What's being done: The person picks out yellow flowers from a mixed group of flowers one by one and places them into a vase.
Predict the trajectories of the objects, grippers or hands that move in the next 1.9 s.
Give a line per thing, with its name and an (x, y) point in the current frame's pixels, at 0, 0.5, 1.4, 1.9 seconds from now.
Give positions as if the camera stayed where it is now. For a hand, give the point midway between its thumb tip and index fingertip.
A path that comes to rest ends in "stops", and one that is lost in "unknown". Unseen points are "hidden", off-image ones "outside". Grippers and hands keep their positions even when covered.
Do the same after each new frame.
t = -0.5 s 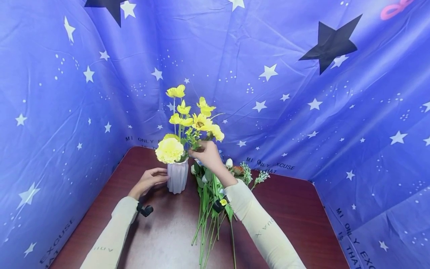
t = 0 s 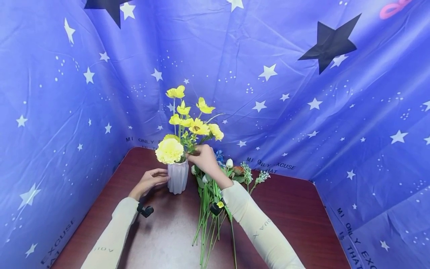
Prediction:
yellow sunflower with green stem: (197, 129) (193, 132) (192, 136) (188, 141)

